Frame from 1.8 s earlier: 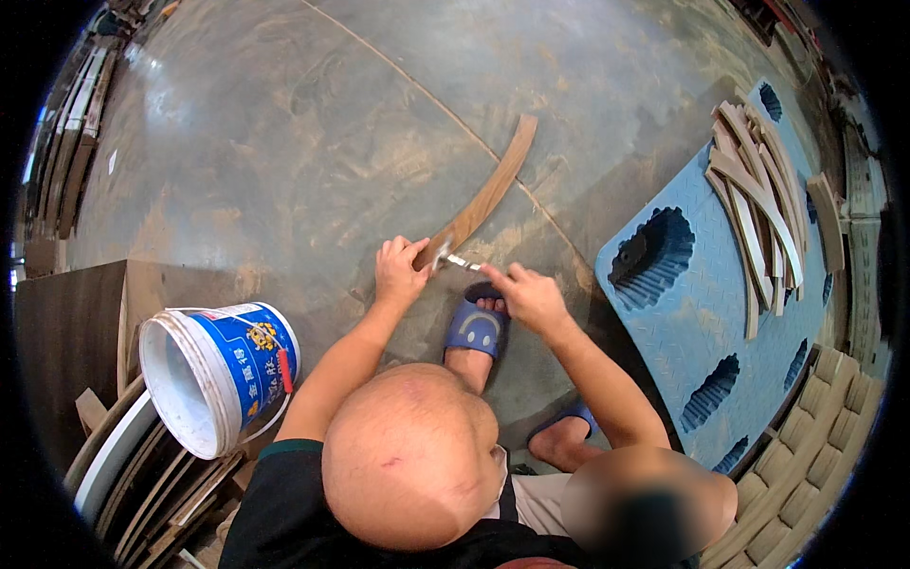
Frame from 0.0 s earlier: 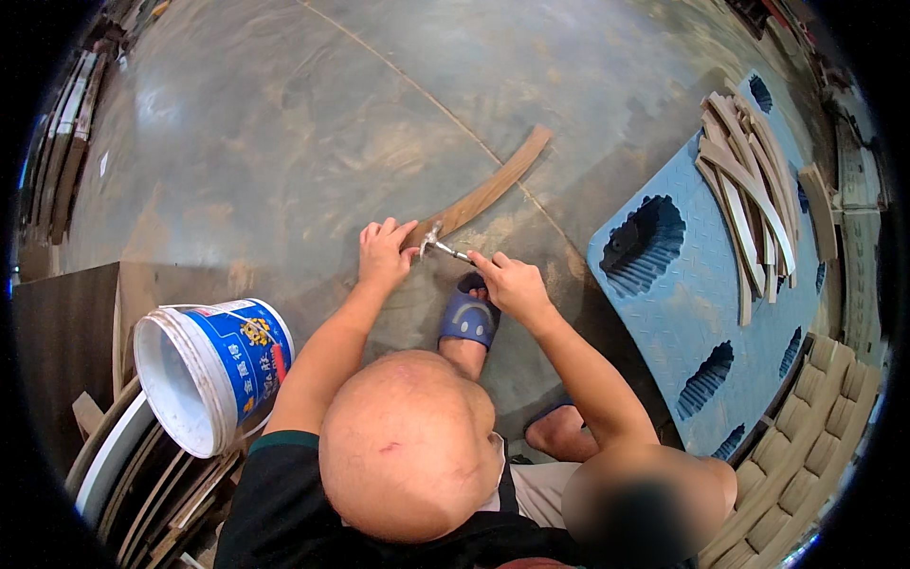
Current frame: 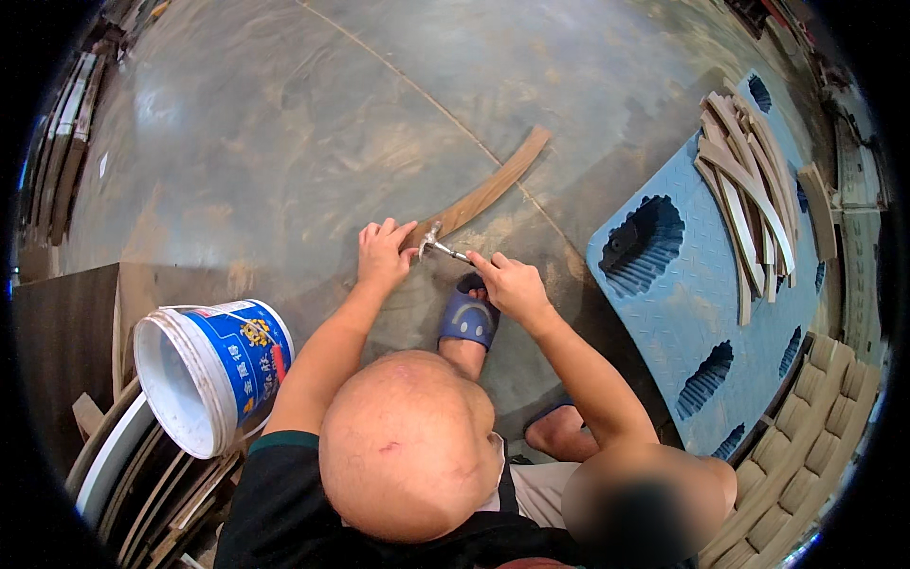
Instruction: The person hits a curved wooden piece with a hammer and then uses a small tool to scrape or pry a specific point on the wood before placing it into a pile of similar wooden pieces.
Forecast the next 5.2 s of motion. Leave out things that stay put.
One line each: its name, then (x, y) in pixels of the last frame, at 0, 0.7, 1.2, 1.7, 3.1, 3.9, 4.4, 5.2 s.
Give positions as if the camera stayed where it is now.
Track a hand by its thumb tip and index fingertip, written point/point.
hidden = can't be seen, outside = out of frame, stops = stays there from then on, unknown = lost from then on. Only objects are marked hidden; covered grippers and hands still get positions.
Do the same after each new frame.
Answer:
claw hammer with black grip: (466, 257) (500, 231) (494, 237) (478, 251) (498, 234) (483, 242) (528, 221) (540, 213)
right hand: (473, 294)/(470, 252) (508, 252)/(509, 230) (507, 240)/(498, 243) (484, 267)/(483, 254) (513, 240)/(511, 230) (504, 266)/(492, 239) (528, 256)/(523, 225) (534, 236)/(535, 214)

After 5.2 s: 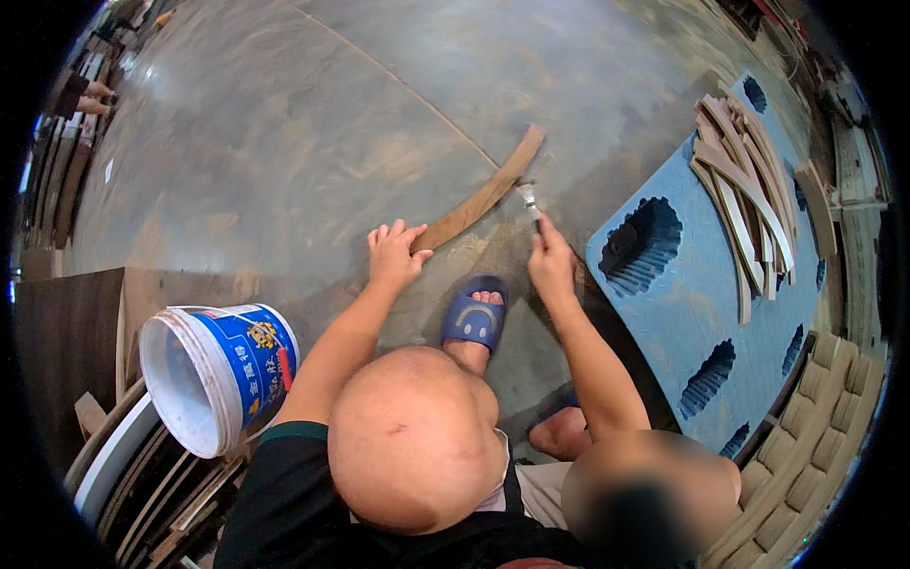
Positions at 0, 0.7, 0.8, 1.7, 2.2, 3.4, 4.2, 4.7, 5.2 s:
curved brown wooden piece: (479, 203) (476, 204) (484, 201) (477, 201) (480, 202) (411, 226) (412, 232) stops
claw hammer with black grip: (537, 218) (532, 217) (506, 239) (507, 232) (524, 224) (490, 240) (505, 227) (528, 235) (530, 218)
left hand: (427, 255)/(422, 230) (425, 256)/(420, 230) (427, 255)/(423, 228) (425, 256)/(421, 230) (427, 256)/(422, 229) (413, 241)/(408, 216) (411, 247)/(409, 221) (412, 249)/(411, 225) (407, 249)/(422, 229)
right hand: (533, 240)/(533, 219) (526, 234)/(515, 233) (510, 249)/(506, 240) (515, 257)/(507, 238) (521, 246)/(524, 226) (501, 263)/(500, 239) (511, 251)/(510, 227) (521, 256)/(527, 238) (527, 230)/(525, 225)

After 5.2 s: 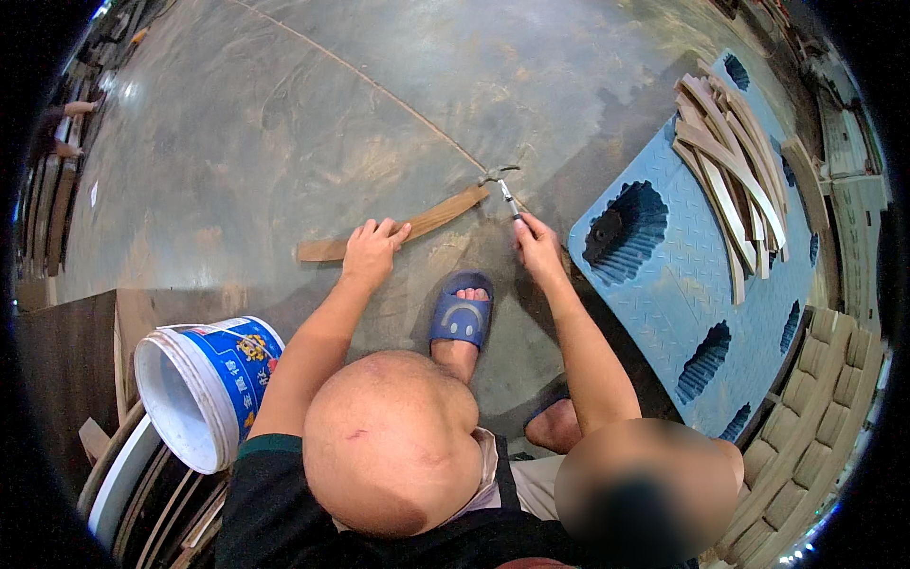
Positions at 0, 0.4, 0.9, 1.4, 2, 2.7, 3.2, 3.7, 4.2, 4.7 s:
claw hammer with black grip: (515, 211) (535, 204) (483, 236) (512, 219) (439, 273) (441, 254) (522, 210) (517, 211) (469, 242) (529, 220)
right hand: (512, 222)/(511, 218) (522, 223)/(522, 216) (495, 238)/(499, 227) (508, 235)/(512, 220) (460, 294)/(448, 269) (467, 271)/(459, 247) (521, 224)/(524, 214) (503, 232)/(506, 221) (476, 259)/(478, 238) (520, 248)/(520, 218)

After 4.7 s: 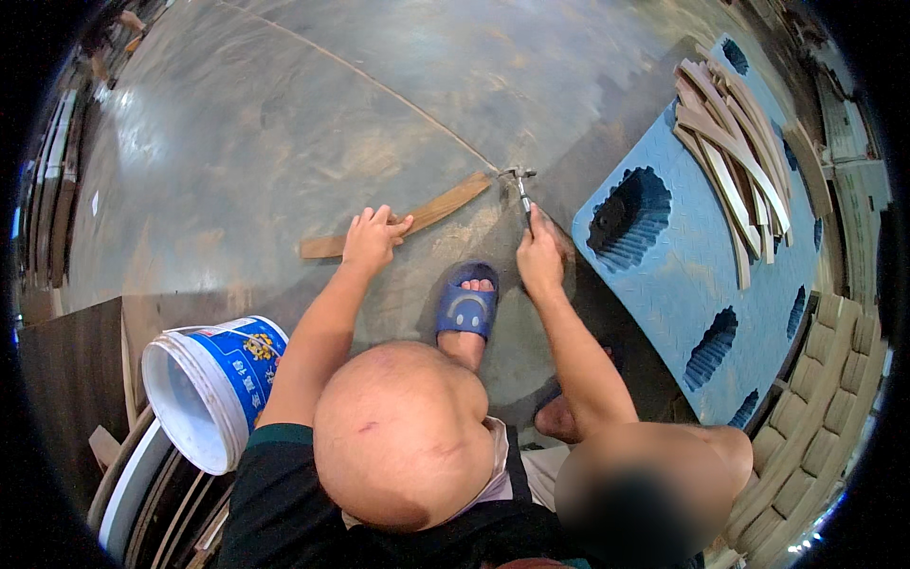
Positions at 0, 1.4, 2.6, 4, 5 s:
claw hammer with black grip: (528, 208) (531, 191) (453, 239) (522, 194) (517, 199)
right hand: (520, 236)/(518, 206) (519, 211)/(519, 203) (466, 274)/(465, 232) (511, 212)/(500, 215) (520, 219)/(524, 201)

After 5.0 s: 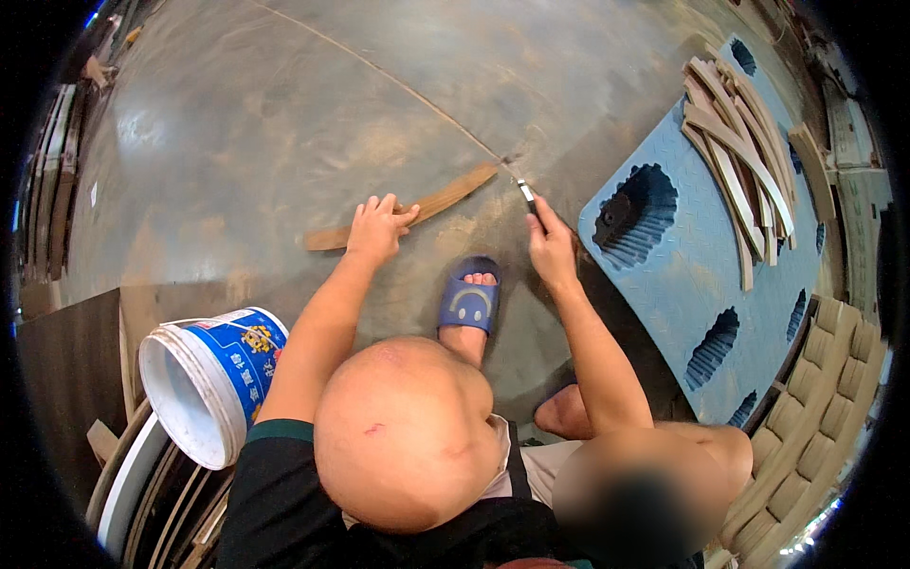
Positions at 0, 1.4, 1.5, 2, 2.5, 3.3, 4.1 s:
curved brown wooden piece: (407, 219) (407, 219) (406, 218) (409, 209) (473, 133) (705, 202) (716, 154)
claw hammer with black grip: (528, 195) (470, 233) (472, 230) (576, 125) (697, 277) (685, 314) (685, 314)
left hand: (401, 233)/(417, 212) (403, 229)/(419, 210) (403, 229)/(419, 210) (401, 223)/(415, 199) (460, 123)/(484, 107) (716, 179)/(708, 171) (567, 93)/(568, 32)
right hand: (530, 216)/(535, 198) (486, 250)/(485, 228) (488, 247)/(488, 225) (583, 156)/(582, 139) (710, 296)/(708, 278) (760, 283)/(794, 238) (753, 271)/(775, 243)

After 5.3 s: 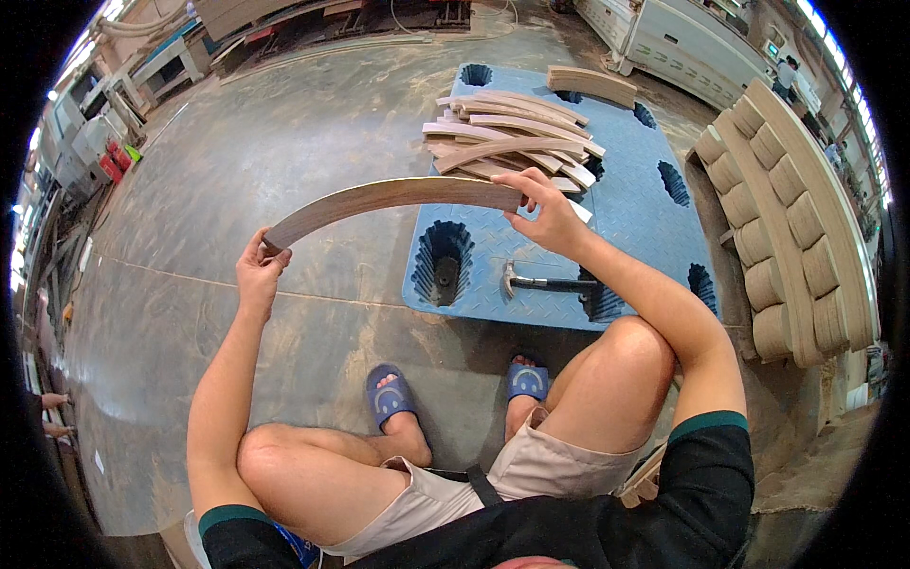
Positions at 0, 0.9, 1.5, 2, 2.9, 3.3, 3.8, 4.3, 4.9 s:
curved brown wooden piece: (387, 193) (394, 210) (431, 250) (367, 192) (124, 396) (95, 452) (141, 455) (200, 356) (327, 264)
left hand: (288, 253)/(274, 228) (297, 264)/(293, 252) (379, 307)/(379, 246) (354, 237)/(349, 211) (145, 406)/(128, 419) (114, 454)/(105, 471) (152, 470)/(128, 449) (196, 381)/(186, 344) (285, 303)/(288, 262)
right hand: (509, 217)/(495, 180) (509, 205)/(505, 178) (488, 210)/(476, 206) (484, 178)/(482, 139) (466, 251)/(445, 213) (465, 257)/(442, 224) (457, 270)/(433, 240) (446, 282)/(425, 255) (419, 267)/(400, 214)

